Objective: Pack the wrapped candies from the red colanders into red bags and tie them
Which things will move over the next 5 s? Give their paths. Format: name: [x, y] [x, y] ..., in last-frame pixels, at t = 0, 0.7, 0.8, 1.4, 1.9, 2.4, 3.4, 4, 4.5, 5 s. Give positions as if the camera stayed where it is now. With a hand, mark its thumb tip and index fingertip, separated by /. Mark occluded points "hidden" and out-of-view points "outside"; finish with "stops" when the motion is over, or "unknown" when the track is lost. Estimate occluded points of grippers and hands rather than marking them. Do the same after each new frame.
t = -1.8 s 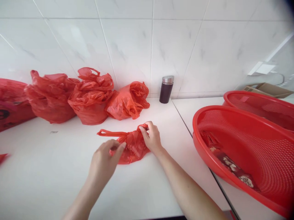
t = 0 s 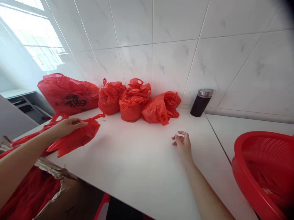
flat red plastic bag: [77, 136] [74, 133] [74, 133] [70, 130] hidden hidden hidden hidden hidden hidden
crumpled red plastic bag: hidden hidden hidden hidden [170, 114] [158, 127] [167, 174] [167, 174] [167, 175] [162, 178]
red bag stuffed with bags: [160, 109] [160, 109] [160, 109] [160, 109] [161, 108] [164, 109] [166, 111] stops
orange-red wrapped candy: hidden hidden hidden hidden hidden hidden hidden outside [292, 173] [236, 166]
right hand: [176, 135]/[178, 134] [173, 136]/[174, 136] [173, 136]/[174, 136] [167, 117]/[164, 117] [176, 123]/[175, 119] [161, 154]/[159, 153] [273, 184]/[266, 179] [291, 178]/[279, 169] [286, 177]/[273, 168] [240, 171]/[231, 162]

